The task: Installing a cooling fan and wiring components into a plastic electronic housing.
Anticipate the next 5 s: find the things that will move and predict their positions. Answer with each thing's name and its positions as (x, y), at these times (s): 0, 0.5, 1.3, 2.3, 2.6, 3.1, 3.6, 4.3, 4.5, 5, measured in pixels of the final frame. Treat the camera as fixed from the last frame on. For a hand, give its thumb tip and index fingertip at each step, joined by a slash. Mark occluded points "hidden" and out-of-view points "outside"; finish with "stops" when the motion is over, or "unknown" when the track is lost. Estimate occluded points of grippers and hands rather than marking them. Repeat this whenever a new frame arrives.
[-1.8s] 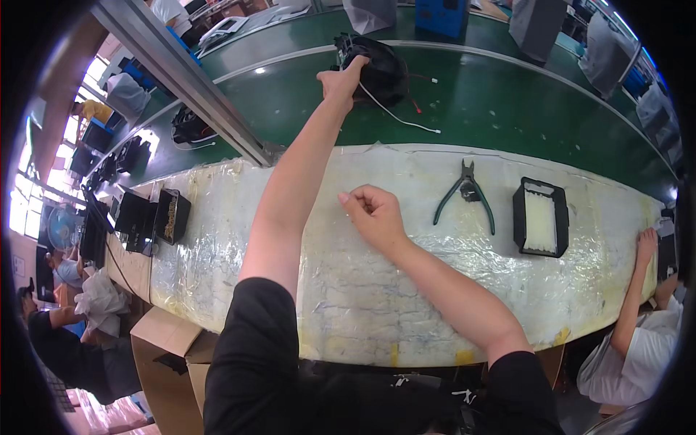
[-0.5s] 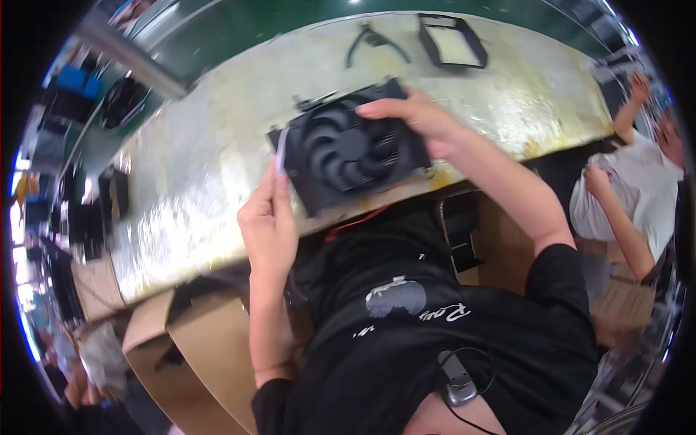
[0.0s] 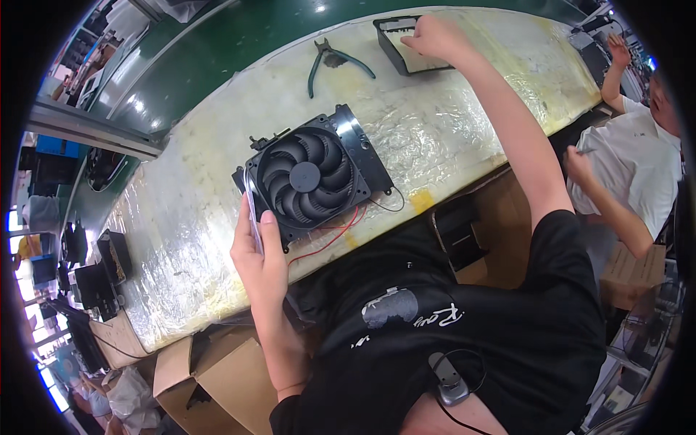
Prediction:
black cooling fan and heatsink assembly with wires: (310, 176) (305, 172) (297, 166) (292, 201) stops
white zip tie: hidden hidden hidden (280, 239) (277, 239) (268, 213) (260, 189) (254, 220) (266, 213) (262, 217)
left hand: (269, 213)/(250, 192) (277, 207)/(242, 190) (269, 206)/(236, 185) (250, 233)/(269, 232) (241, 235)/(265, 238) (260, 235)/(256, 216) (265, 236)/(261, 218) (281, 241)/(284, 224) (281, 234)/(268, 219) (265, 227)/(264, 214)
right hand: (406, 42)/(422, 42) (399, 40)/(402, 48) (475, 113)/(469, 117) (303, 245)/(292, 229) (297, 236)/(281, 221) (234, 159)/(228, 145) (239, 158)/(232, 149) (240, 203)/(239, 201) (251, 202)/(255, 197) (242, 207)/(240, 201)

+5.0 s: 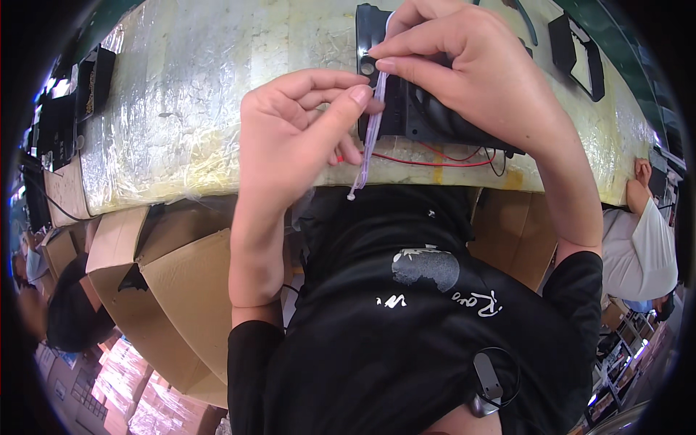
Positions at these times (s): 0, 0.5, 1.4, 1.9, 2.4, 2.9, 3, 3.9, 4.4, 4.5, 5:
green-handled cutting pliers: (518, 13) (518, 13) (518, 13) (518, 13) (518, 13) outside outside (424, 102) (513, 106) (589, 137) (532, 77)
white zip tie: (380, 82) (384, 65) (385, 75) (395, 94) (401, 110) (398, 116) (390, 96) (366, 84) hidden hidden hidden
left hand: (362, 96)/(360, 79) (377, 85)/(374, 70) (382, 86)/(363, 59) (387, 98)/(381, 81) (382, 96)/(386, 84) (377, 105)/(389, 90) (373, 93)/(374, 83) (351, 82)/(352, 81) (298, 69)/(303, 69) (253, 83)/(253, 79) (235, 165)/(229, 165)
right hand: (389, 48)/(380, 38) (401, 54)/(387, 35) (397, 51)/(383, 48) (420, 96)/(409, 83) (426, 132)/(438, 122) (466, 2)/outside (494, 14)/outside (498, 120)/(422, 66) (526, 141)/(523, 88) (587, 161)/(581, 108) (510, 215)/(506, 208)

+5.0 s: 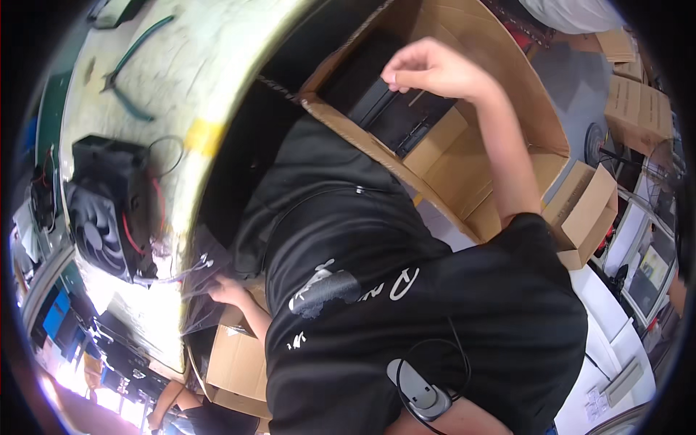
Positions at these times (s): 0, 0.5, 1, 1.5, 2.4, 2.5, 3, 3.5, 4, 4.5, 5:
black cooling fan and heatsink assembly with wires: (111, 207) (111, 207) (111, 207) (111, 207) (122, 206) (123, 206) (131, 205) (202, 19) (129, 286) (146, 238) (153, 200)
black plastic housing shell: (386, 98) (405, 116) (413, 118) (470, 92) (128, 275) (134, 303) (116, 344) (120, 244) (117, 250) (124, 250) (125, 259)
left hand: (212, 274)/(211, 276) (244, 287)/(241, 288) (264, 297)/(268, 295) (245, 314)/(216, 299) (127, 351)/(118, 341) (150, 387)/(143, 384) (138, 419)/(117, 398) (115, 309)/(121, 283) (126, 317)/(134, 289) (135, 326)/(137, 285) (127, 328)/(130, 290)
right hand: (388, 79)/(382, 76) (405, 54)/(410, 50) (411, 50)/(417, 51) (580, 120)/(571, 120) (74, 232)/(53, 233) (145, 232)/(110, 211) (167, 168)/(100, 205) unknown

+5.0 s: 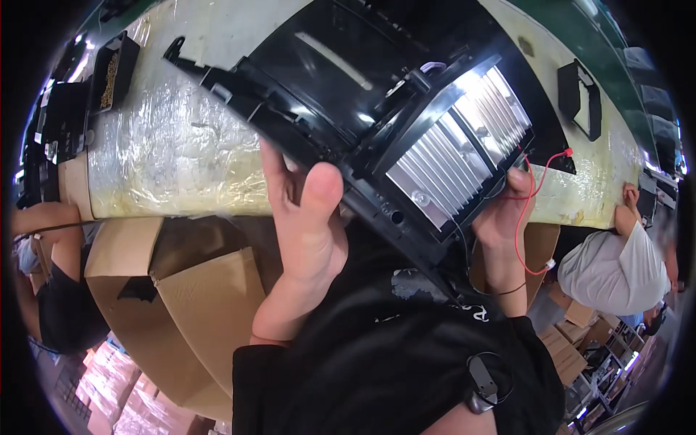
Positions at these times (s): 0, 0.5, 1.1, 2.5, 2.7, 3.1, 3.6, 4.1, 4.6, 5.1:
black cooling fan and heatsink assembly with wires: (451, 152) (419, 128) (408, 117) hidden hidden hidden hidden hidden hidden hidden
black cooling fan and heatsink assembly with wires: hidden hidden hidden outside hidden hidden (527, 225) (491, 166) (464, 139) (463, 139)
black plastic housing shell: (348, 98) (379, 128) (363, 96) (551, 3) (640, 173) stops
left hand: (324, 160)/(287, 109) (282, 102)/(317, 87) (354, 188)/(364, 140) outside unknown
right hand: (515, 171)/(477, 133) (495, 269)/(475, 183) (538, 106)/(483, 80) unknown

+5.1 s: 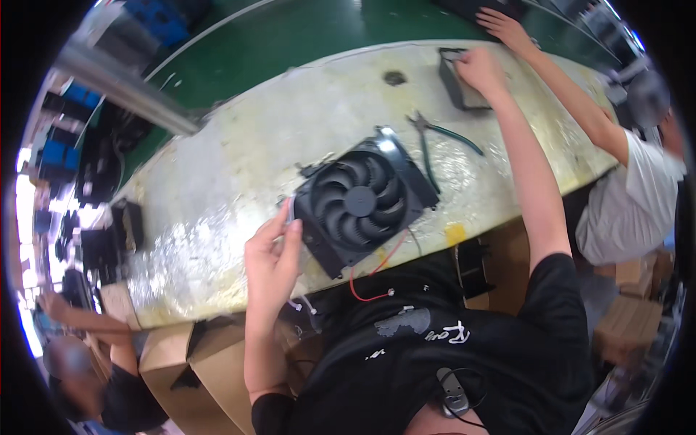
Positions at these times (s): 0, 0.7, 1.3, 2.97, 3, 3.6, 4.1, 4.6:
black cooling fan and heatsink assembly with wires: (362, 202) (364, 201) (366, 204) (340, 224) stops
white zip tie: hidden hidden hidden (299, 216) (302, 214) (315, 231) (325, 240) (320, 239)
left hand: (296, 226)/(290, 203) (307, 220)/(305, 198) (298, 224)/(295, 203) (294, 240)/(304, 225) (295, 241)/(304, 225) (327, 267)/(325, 243) (333, 258)/(321, 235) (309, 248)/(322, 242)
right hand: (456, 60)/(462, 65) (475, 54)/(478, 60) (502, 37)/(505, 39) (284, 196)/(284, 190) (287, 195)/(288, 189) (323, 221)/(310, 217) (325, 223)/(318, 219) (326, 225)/(318, 221)

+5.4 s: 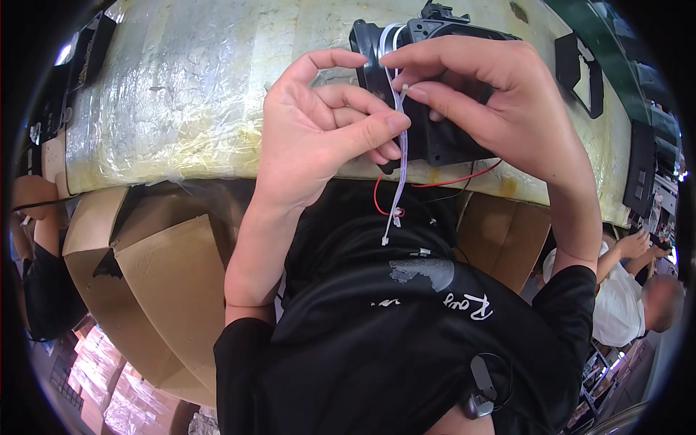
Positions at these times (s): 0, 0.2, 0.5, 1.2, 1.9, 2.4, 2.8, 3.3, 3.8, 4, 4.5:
white zip tie: (402, 98) (402, 97) (401, 102) (394, 109) (397, 109) (401, 113) (398, 109) (403, 109) (399, 106) (401, 107) (410, 118)
left hand: (397, 114)/(365, 66) (396, 115)/(365, 67) (397, 115)/(359, 70) (400, 118)/(362, 81) (398, 120)/(361, 80) (404, 125)/(374, 81) (393, 121)/(364, 78) (400, 117)/(359, 75) (392, 112)/(352, 77) (398, 114)/(361, 80) (396, 128)/(404, 119)
right hand: (420, 87)/(392, 60) (421, 90)/(393, 63) (427, 78)/(404, 64) (422, 99)/(414, 91) (424, 95)/(401, 85) (423, 106)/(425, 103) (421, 101)/(414, 96) (427, 101)/(414, 99) (426, 101)/(414, 93) (421, 111)/(417, 93) (434, 118)/(441, 105)

